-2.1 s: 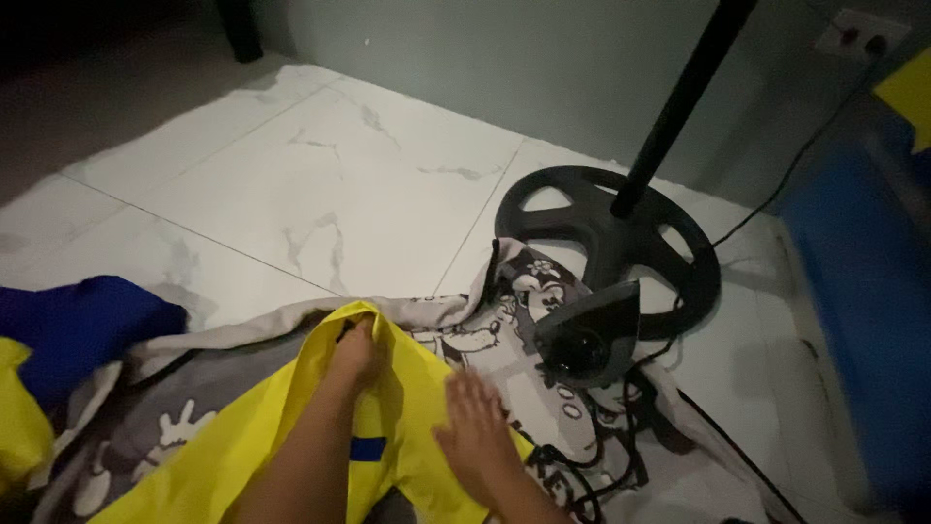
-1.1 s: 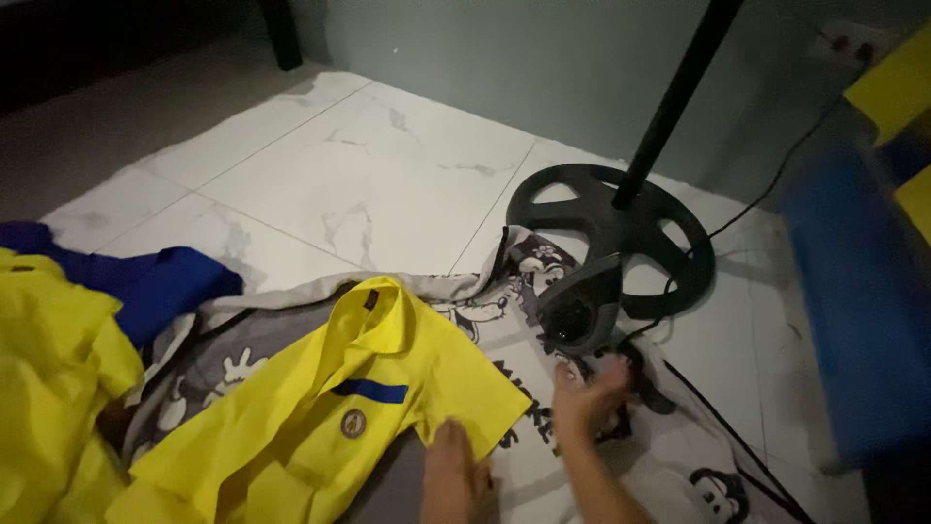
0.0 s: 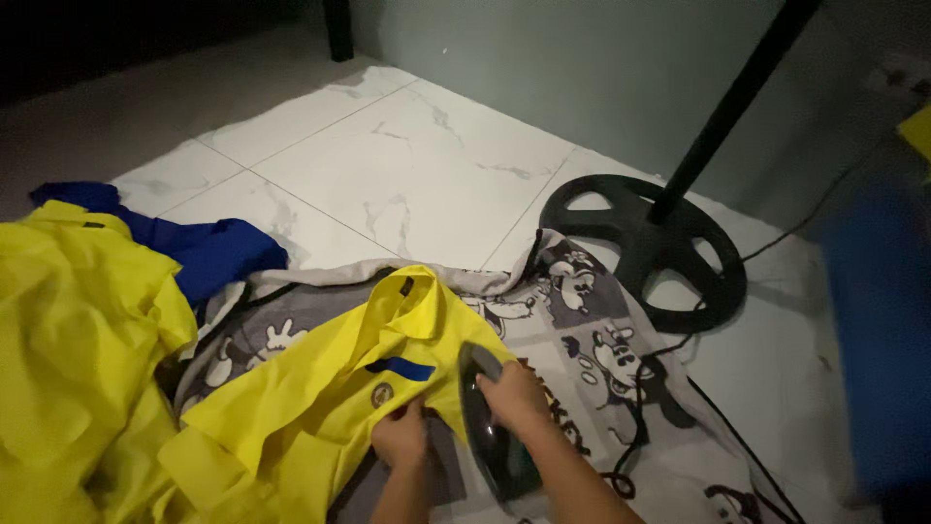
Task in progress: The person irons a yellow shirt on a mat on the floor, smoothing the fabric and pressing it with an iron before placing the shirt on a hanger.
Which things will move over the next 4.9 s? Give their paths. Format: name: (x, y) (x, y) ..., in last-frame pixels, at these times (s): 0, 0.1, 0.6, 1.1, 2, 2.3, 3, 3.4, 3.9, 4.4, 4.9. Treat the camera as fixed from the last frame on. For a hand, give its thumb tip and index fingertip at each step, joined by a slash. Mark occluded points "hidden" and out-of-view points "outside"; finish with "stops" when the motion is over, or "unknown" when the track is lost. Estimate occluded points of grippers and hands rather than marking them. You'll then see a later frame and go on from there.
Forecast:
yellow short-sleeved shirt: (356, 378) (357, 381) (363, 374) (366, 373) (363, 382) (365, 365) (367, 375) (372, 369) (366, 367) (366, 368) (362, 349)
dark gray clothes iron: (496, 422) (491, 407) (474, 430) (492, 397) (491, 391) (486, 427) (501, 387) (536, 405) (539, 399) (524, 379) (528, 392)
left hand: (417, 393)/(410, 396) (418, 396)/(408, 400) (412, 441)/(411, 431) (425, 437)/(422, 444) (428, 449)/(424, 454) (426, 437)/(420, 439) (432, 447)/(424, 447) (429, 439)/(425, 443) (426, 441)/(421, 445) (428, 439)/(424, 442) (495, 347)/(485, 347)
right hand: (478, 380)/(500, 384) (473, 364)/(490, 377) (460, 381)/(479, 391) (486, 350)/(491, 368) (483, 343)/(486, 362) (477, 380)/(496, 387) (497, 341)/(509, 351) (532, 359)/(554, 368) (528, 358)/(546, 366) (511, 334)/(533, 333) (524, 355)/(541, 365)

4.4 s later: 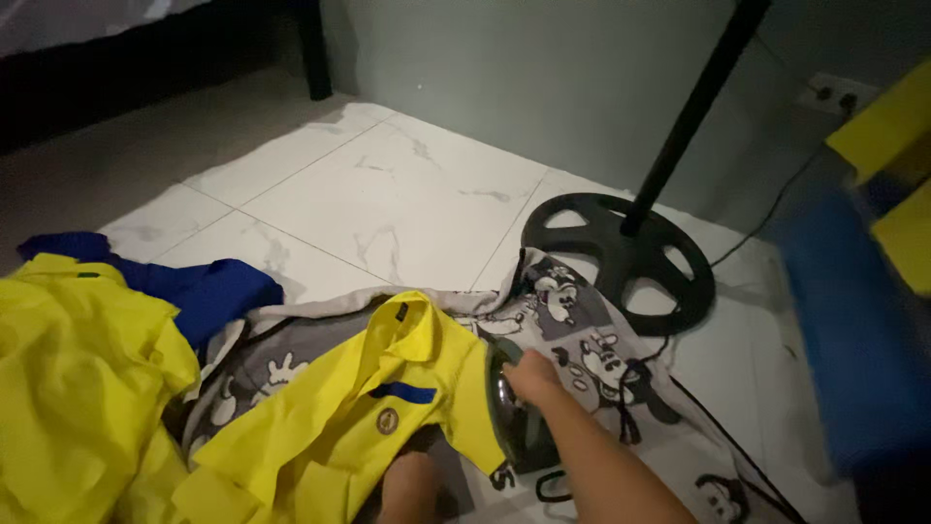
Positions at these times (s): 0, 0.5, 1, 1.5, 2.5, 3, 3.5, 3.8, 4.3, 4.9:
yellow short-sleeved shirt: (359, 408) (354, 388) (354, 388) (354, 388) (392, 404) (373, 406) (435, 376) (480, 417) outside hidden
dark gray clothes iron: (519, 408) (525, 420) (563, 296) (570, 310) (581, 316) (581, 316) (581, 316) hidden hidden hidden
left hand: (427, 478)/(423, 482) (489, 377)/(479, 377) (576, 329)/(548, 324) (572, 339)/(554, 324) (414, 324)/(403, 306) (385, 331)/(386, 325) (461, 222)/(466, 229) (598, 152)/(595, 168) outside unknown
right hand: (504, 362)/(526, 359) (518, 382)/(536, 391) (582, 319)/(562, 325) (584, 333)/(565, 330) (442, 335)/(453, 309) (412, 347)/(428, 323) (526, 300)/(546, 286) (729, 385)/(742, 321) unknown

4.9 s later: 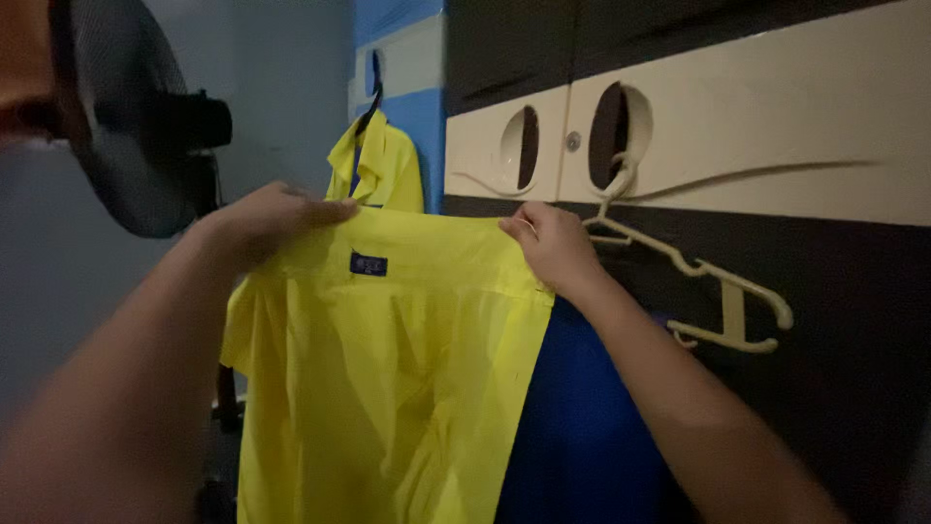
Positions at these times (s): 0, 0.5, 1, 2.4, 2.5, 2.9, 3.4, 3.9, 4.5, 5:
yellow short-sleeved shirt: (381, 378) (385, 358) (345, 351) (400, 367) (398, 366) (387, 358) (382, 340) (318, 325) (272, 307) (285, 298)
beige plastic hanger: (626, 247) (626, 247) (608, 248) (622, 229) (619, 215) (612, 205) (619, 174) (518, 154) (446, 179) (438, 180)
folded blue garment: (582, 422) (582, 422) (582, 422) (576, 412) (575, 403) (567, 385) (609, 361) (464, 329) (415, 332) (401, 343)
left hand: (356, 210)/(337, 227) (352, 189)/(332, 210) (352, 159)/(354, 186) (404, 181)/(404, 202) (406, 182)/(387, 208) (385, 178)/(390, 205) (391, 190)/(403, 211) (316, 155)/(323, 176) (299, 111)/(285, 137) (338, 144)/(318, 162)
right hand: (503, 224)/(519, 236) (504, 228)/(513, 229) (607, 248)/(602, 214) (625, 197)/(634, 208) (631, 193)/(647, 199) (631, 184)/(643, 193) (643, 153)/(650, 164) (552, 155)/(560, 157) (488, 175)/(492, 181) (486, 184)/(492, 189)

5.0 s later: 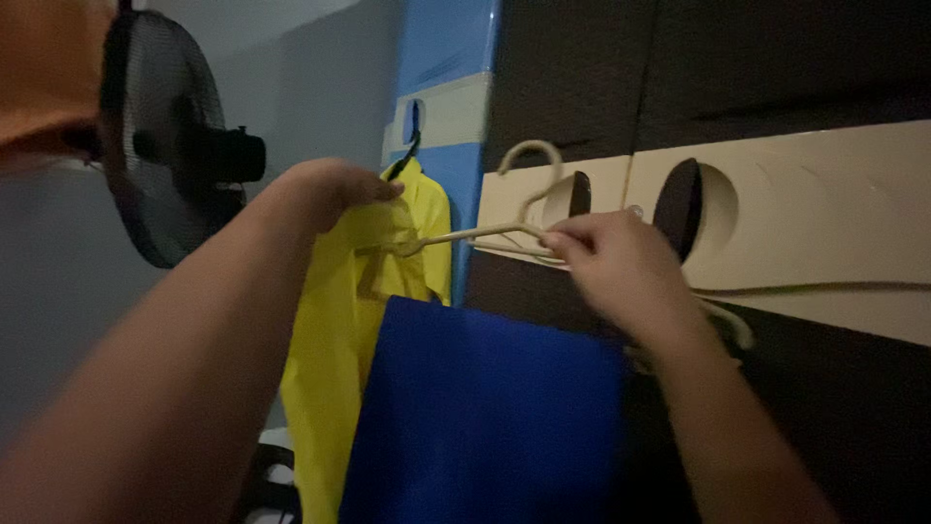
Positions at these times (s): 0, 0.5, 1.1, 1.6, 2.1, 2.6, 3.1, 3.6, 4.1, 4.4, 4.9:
yellow short-sleeved shirt: (332, 342) (358, 324) (358, 304) (353, 277) (350, 275) (464, 339) (426, 349) (437, 349) (418, 348) (395, 355) (417, 348)
beige plastic hanger: (524, 243) (488, 228) (480, 205) (458, 182) (451, 167) (407, 186) (355, 198) (351, 203) (358, 214) (348, 190) (374, 189)
folded blue garment: (483, 422) (447, 413) (404, 399) (387, 387) (390, 382) (352, 383) (309, 390) (343, 393) (319, 397) (321, 381) (353, 370)
left hand: (400, 190)/(376, 205) (442, 170)/(433, 193) (463, 204)/(449, 197) (435, 180)/(435, 174) (425, 170)/(427, 162) (380, 178)/(390, 172) (313, 187)/(337, 179) (304, 198)/(329, 191) (316, 200)/(319, 200) (304, 189)/(311, 186) (317, 193)/(338, 182)
right hand: (556, 247)/(558, 252) (507, 227)/(505, 232) (497, 203)/(492, 215) (551, 218)/(524, 236) (465, 352)/(436, 380) (527, 242)/(515, 249) (497, 184)/(486, 215) (495, 215)/(507, 217) (482, 214)/(496, 202) (451, 225)/(458, 246) (457, 217)/(456, 202)

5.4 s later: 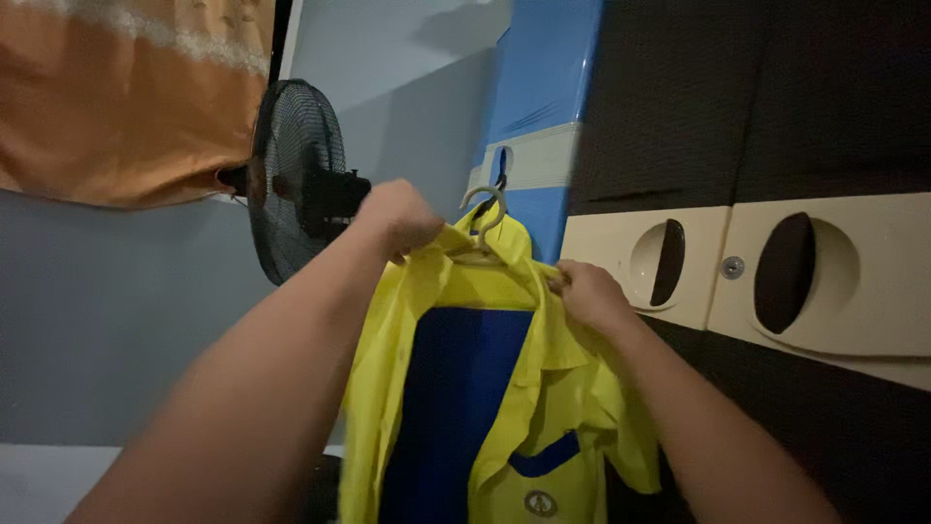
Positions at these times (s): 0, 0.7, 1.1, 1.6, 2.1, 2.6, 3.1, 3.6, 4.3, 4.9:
yellow short-sleeved shirt: (509, 400) (503, 390) (497, 406) (502, 404) (498, 397) (492, 397) (482, 396) (482, 393) (504, 386) (544, 406)
beige plastic hanger: (479, 256) (483, 256) (499, 273) (494, 276) (486, 283) (483, 288) (464, 281) (463, 276) (480, 251) (522, 248)
folded blue garment: (448, 408) (453, 408) (466, 423) (459, 418) (463, 420) (464, 421) (430, 407) (433, 404) (450, 393) (478, 407)
left hand: (429, 229)/(418, 244) (402, 267)/(403, 254) (421, 280)/(422, 267) (404, 274)/(399, 271) (476, 274)/(458, 286) (473, 266)/(453, 268) (452, 287)/(443, 276) (443, 276)/(445, 270) (446, 250)/(452, 241) (469, 273)/(463, 258)
right hand: (554, 279)/(555, 279) (545, 293)/(548, 293) (513, 218)/(504, 240) (509, 221)/(510, 250) (500, 231)/(499, 259) (497, 232)/(499, 263) (490, 311)/(504, 292) (481, 323)/(496, 320) (512, 267)/(531, 268) (551, 258)/(577, 271)

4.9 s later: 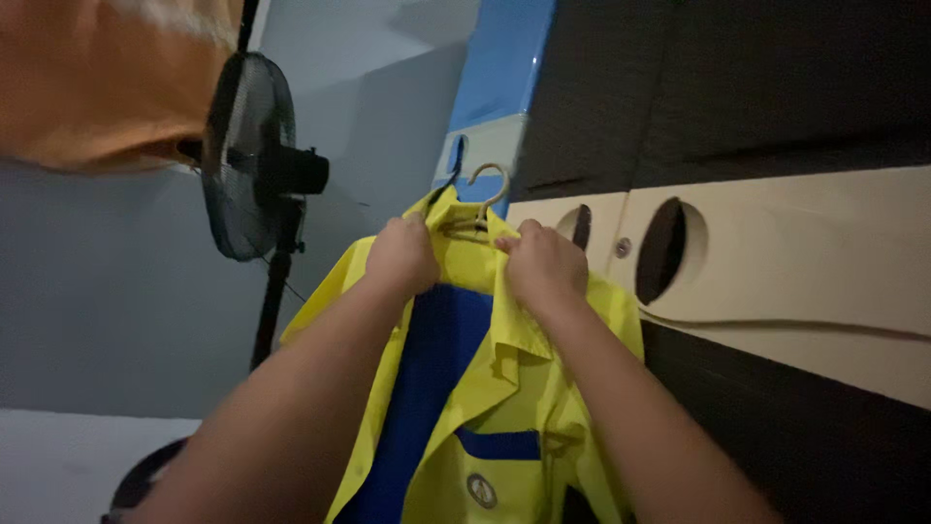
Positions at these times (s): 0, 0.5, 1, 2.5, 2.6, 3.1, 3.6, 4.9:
yellow short-sleeved shirt: (487, 386) (502, 367) (474, 312) (679, 420) (677, 421) (660, 421) (663, 440) (660, 426)
beige plastic hanger: (474, 229) (482, 219) (464, 194) (643, 269) (644, 266) (644, 269) (649, 280) (632, 288)
folded blue garment: (422, 386) (442, 363) (427, 316) (589, 423) (591, 424) (579, 424) (581, 442) (574, 441)
left hand: (421, 253)/(416, 237) (433, 258)/(420, 234) (435, 211)/(434, 199) (604, 284)/(609, 280) (603, 279)/(608, 278) (599, 288)/(608, 285) (607, 300)/(612, 290) (650, 254)/(650, 238)
right hand: (500, 239)/(525, 253) (505, 233)/(529, 246) (480, 203)/(506, 211) (676, 278)/(720, 293) (668, 266)/(716, 266) (677, 219)/(686, 204) (681, 227)/(701, 228) (683, 241)/(684, 231)

